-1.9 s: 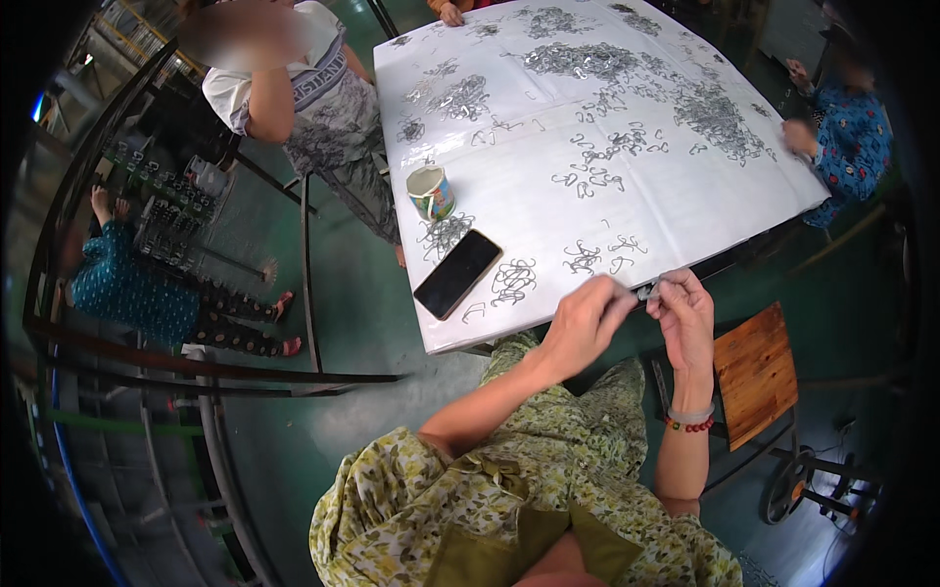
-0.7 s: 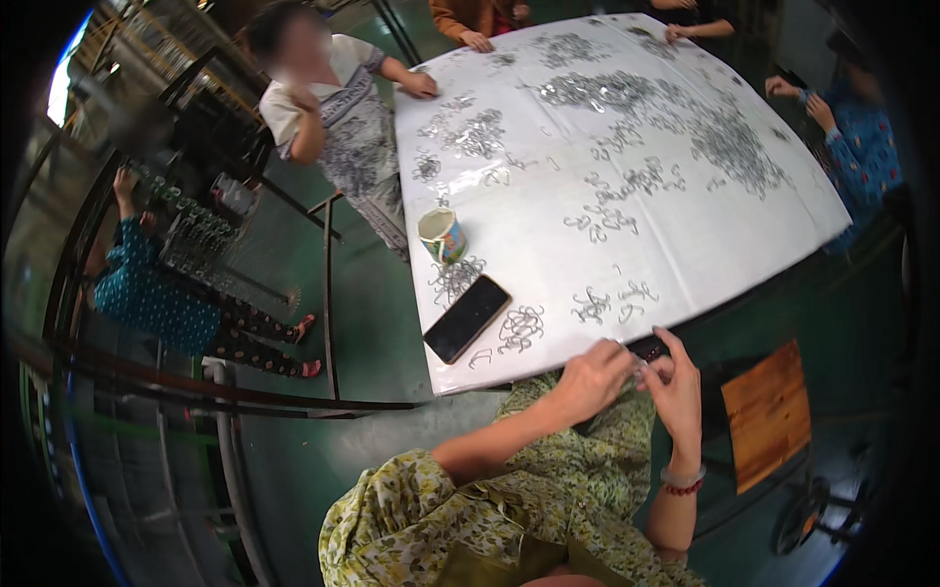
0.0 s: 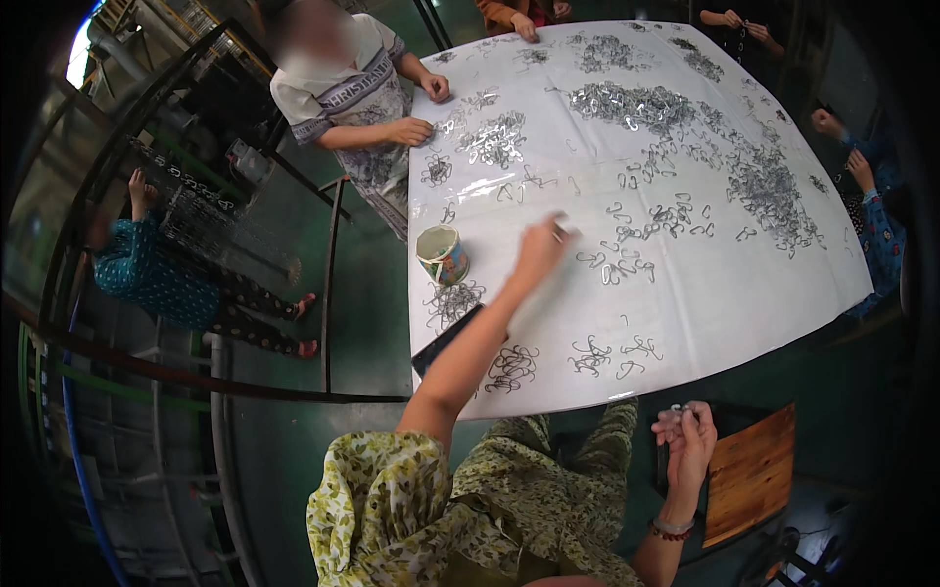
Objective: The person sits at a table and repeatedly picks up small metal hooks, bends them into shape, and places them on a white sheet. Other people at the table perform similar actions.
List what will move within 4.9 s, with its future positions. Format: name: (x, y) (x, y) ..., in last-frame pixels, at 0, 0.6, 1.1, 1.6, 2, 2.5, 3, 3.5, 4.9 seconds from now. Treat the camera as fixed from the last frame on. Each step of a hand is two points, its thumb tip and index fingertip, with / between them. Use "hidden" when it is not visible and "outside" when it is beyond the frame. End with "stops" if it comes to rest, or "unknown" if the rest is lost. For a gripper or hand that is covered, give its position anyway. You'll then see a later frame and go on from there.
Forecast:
chain of linked metal hooks: (677, 411) (673, 441) (670, 436) (670, 438) (676, 420) (689, 428) (679, 432) (664, 408) (629, 408)
thin metal hook: hidden (572, 147) (572, 147) (572, 147) (572, 147) (572, 176) (571, 211) (615, 293) (627, 393)
small bunch of thin metal hooks: (521, 185) (521, 185) (521, 185) (528, 185) (568, 208) (537, 235) stops
left hand: (573, 233)/(563, 219) (485, 184)/(481, 178) (440, 301)/(436, 289) (545, 191)/(513, 173) (574, 197)/(569, 189) (552, 171)/(569, 154) (560, 220)/(562, 212) (607, 296)/(605, 289) (622, 391)/(624, 389)
right hand: (687, 408)/(683, 409) (688, 440)/(686, 441) (682, 439)/(679, 440) (679, 440)/(679, 440) (686, 421)/(686, 422) (696, 430)/(696, 430) (686, 438)/(687, 439) (669, 419)/(667, 414) (629, 421)/(631, 420)

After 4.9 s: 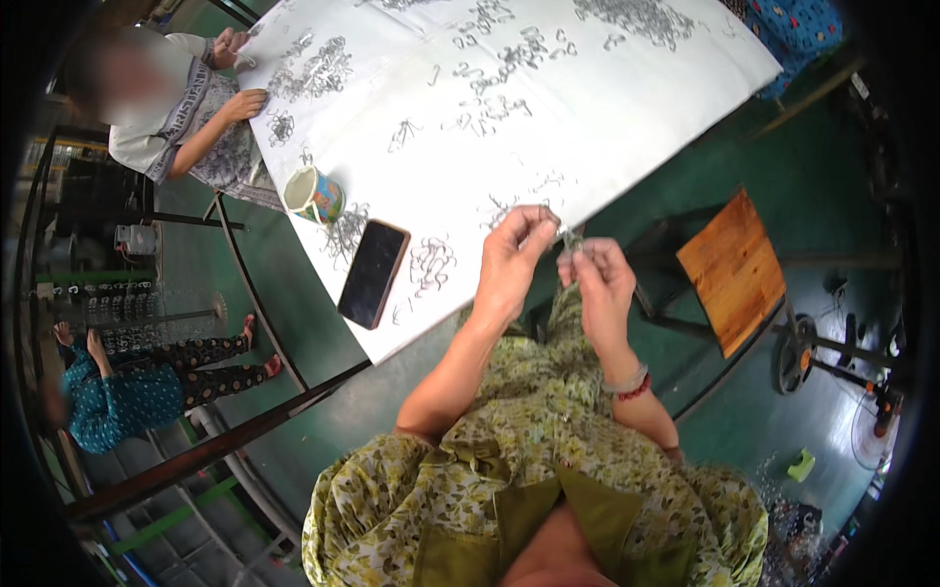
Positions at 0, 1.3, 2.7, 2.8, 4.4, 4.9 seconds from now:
chain of linked metal hooks: (568, 242) (554, 203) (604, 260) (605, 263) (535, 251) (580, 225)
left hand: (550, 227)/(552, 225) (549, 202)/(550, 202) (455, 163)/(454, 161) (482, 179)/(482, 175) (536, 255)/(536, 251) (573, 234)/(568, 224)
right hand: (576, 256)/(577, 253) (572, 156)/(564, 130) (614, 255)/(613, 241) (614, 259)/(612, 246) (542, 129)/(537, 122) (597, 210)/(593, 167)

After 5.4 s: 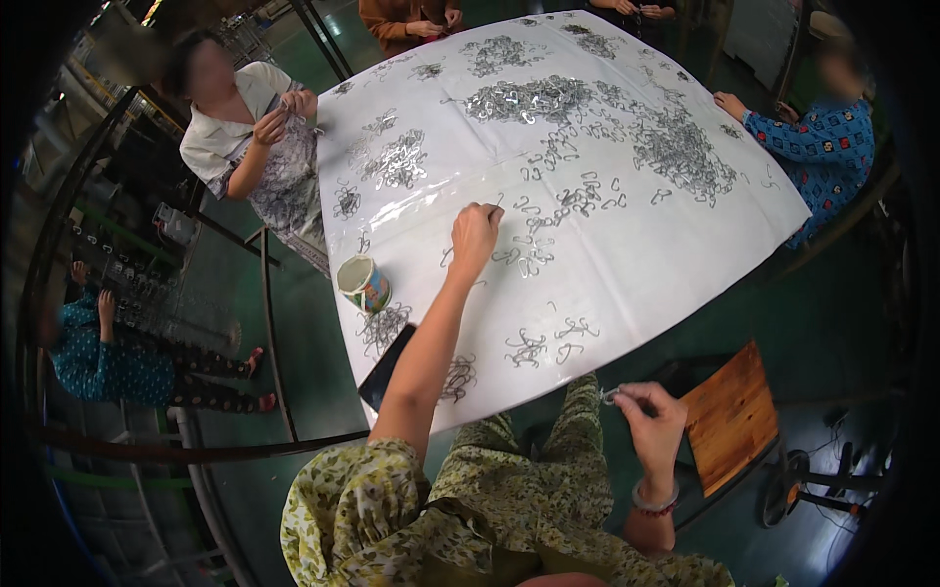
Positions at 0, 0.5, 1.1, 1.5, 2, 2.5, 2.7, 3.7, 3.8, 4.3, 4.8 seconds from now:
chain of linked metal hooks: (608, 396) (626, 407) (602, 425) (618, 409) (607, 401) (593, 393) (584, 394) (609, 390) (607, 396) (624, 390) (608, 407)
thin metal hook: (477, 285) (477, 285) (477, 285) (502, 284) (607, 398) hidden hidden hidden hidden hidden hidden
left hand: (501, 217)/(498, 218) (461, 224)/(461, 224) (466, 281)/(461, 276) (497, 292)/(497, 288) (602, 408)/(601, 399) (585, 397)/(584, 389) (576, 397)/(575, 391) (592, 403)/(593, 386) (577, 378)/(578, 356) (451, 263)/(451, 260) (593, 400)/(592, 389)
right hand: (617, 397)/(624, 390) (640, 408)/(643, 402) (614, 421)/(619, 413) (626, 410)/(628, 400) (608, 413)/(612, 403) (595, 299)/(594, 288) (554, 268)/(553, 261) (619, 388)/(627, 365) (626, 391)/(632, 379) (637, 387)/(637, 375) (619, 403)/(622, 395)

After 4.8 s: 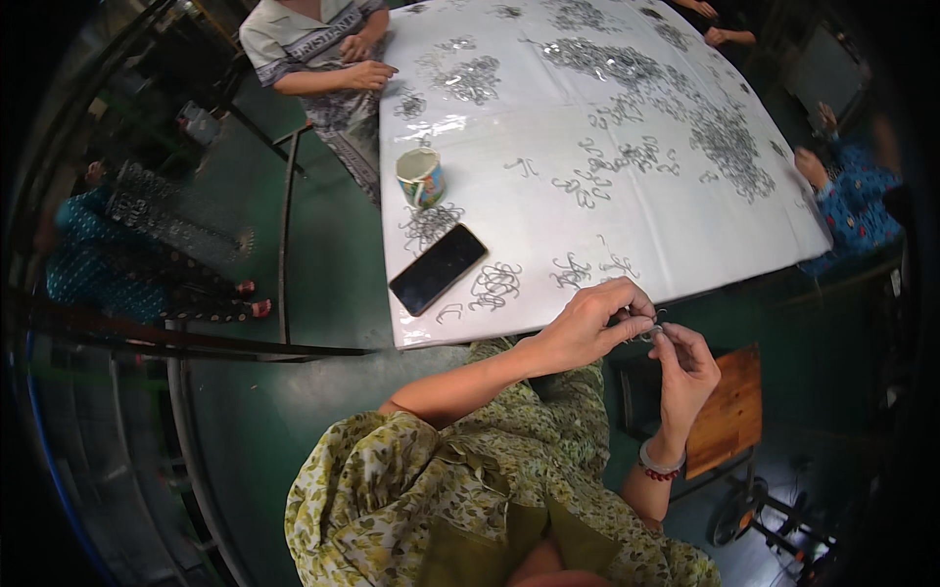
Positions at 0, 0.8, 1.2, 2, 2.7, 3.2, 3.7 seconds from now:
chain of linked metal hooks: (651, 333) (664, 314) (647, 301) (636, 312) (649, 325) (638, 332) (618, 298)
left hand: (641, 320)/(641, 311) (647, 319)/(646, 313) (646, 322)/(640, 313) (627, 321)/(627, 311) (593, 265)/(594, 238) (503, 181)/(500, 177) (610, 297)/(612, 291)
right hand: (657, 335)/(662, 327) (662, 324)/(668, 309) (627, 201)/(625, 193) (659, 275)/(644, 254) (661, 322)/(667, 314) (655, 326)/(652, 316) (622, 320)/(626, 308)

